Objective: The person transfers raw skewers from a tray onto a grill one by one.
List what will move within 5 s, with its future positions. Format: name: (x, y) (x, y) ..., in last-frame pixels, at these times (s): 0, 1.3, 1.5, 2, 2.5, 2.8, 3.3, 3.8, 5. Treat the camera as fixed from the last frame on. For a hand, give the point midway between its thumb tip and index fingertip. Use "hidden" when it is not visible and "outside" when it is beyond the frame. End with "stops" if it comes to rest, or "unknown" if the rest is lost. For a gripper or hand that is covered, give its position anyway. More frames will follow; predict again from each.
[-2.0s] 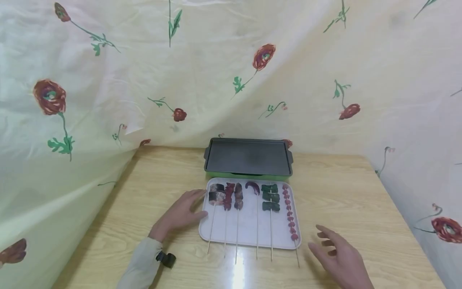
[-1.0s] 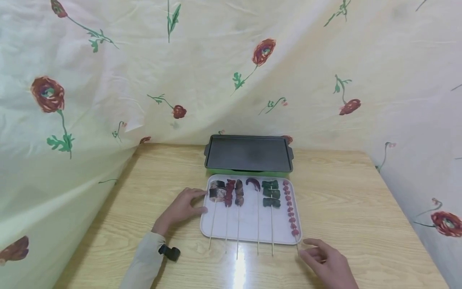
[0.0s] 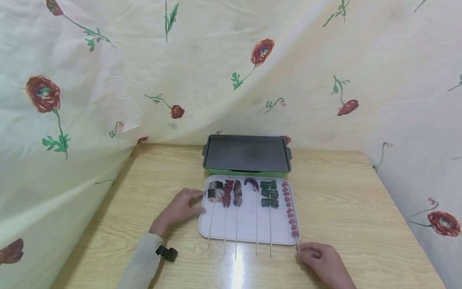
skewer of small red sausages: (290, 211) (302, 199) (303, 190) (294, 169) (290, 162) (287, 158) stops
right hand: (305, 251) (315, 246) (316, 234) (308, 211) (302, 196) (298, 189) (295, 186) (295, 185) (296, 215)

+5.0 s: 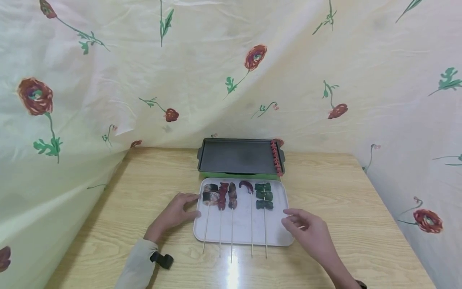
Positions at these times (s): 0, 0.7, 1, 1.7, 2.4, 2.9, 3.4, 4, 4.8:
green pepper skewer: (264, 205) (264, 205) (264, 205) (265, 204) (267, 207) (269, 204) (274, 189) (276, 163) (272, 147)
right hand: (290, 215) (276, 241) (274, 244) (272, 245) (276, 249) (279, 252) (285, 236) (286, 206) (282, 182)

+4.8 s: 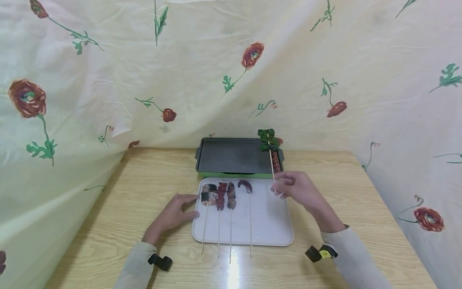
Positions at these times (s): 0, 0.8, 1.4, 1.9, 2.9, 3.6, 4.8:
green pepper skewer: (270, 147) (264, 150) (264, 152) stops
right hand: (281, 182) (276, 180) (275, 179) (275, 178) (279, 185) (270, 213) (258, 242)

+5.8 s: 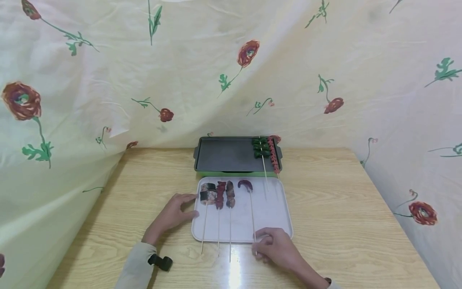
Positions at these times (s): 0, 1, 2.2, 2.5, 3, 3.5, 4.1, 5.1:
purple octopus tentacle skewer: (250, 189) (254, 167) (253, 137) (251, 138) (249, 141) stops
right hand: (260, 242) (266, 228) (263, 182) (260, 181) (258, 179) (258, 178) (261, 181) (251, 219)

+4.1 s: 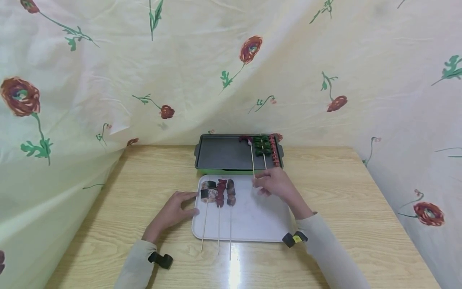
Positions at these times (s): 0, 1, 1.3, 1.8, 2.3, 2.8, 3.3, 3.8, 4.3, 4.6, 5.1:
brown meat chunk skewer: (231, 200) (231, 200) (231, 200) (231, 200) (231, 200) (232, 200) (232, 198) (233, 185) (234, 163) (237, 153) (235, 145)
right hand: (262, 180) (252, 218) (245, 233) (239, 242) (236, 242) (240, 244) (246, 246) (248, 235) (245, 212) (247, 199) (243, 185)

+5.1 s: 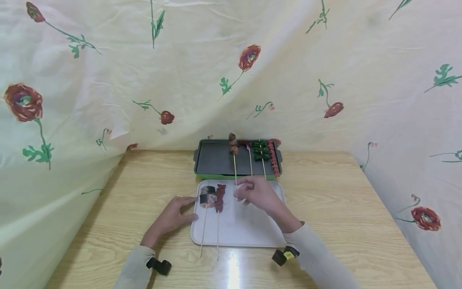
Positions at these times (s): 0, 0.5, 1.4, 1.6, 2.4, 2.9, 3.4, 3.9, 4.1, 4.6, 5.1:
right hand: (242, 189) (241, 185) (243, 182) (243, 182) (245, 188) (247, 196) (238, 219) (231, 238) (230, 241) (225, 244) (223, 244)

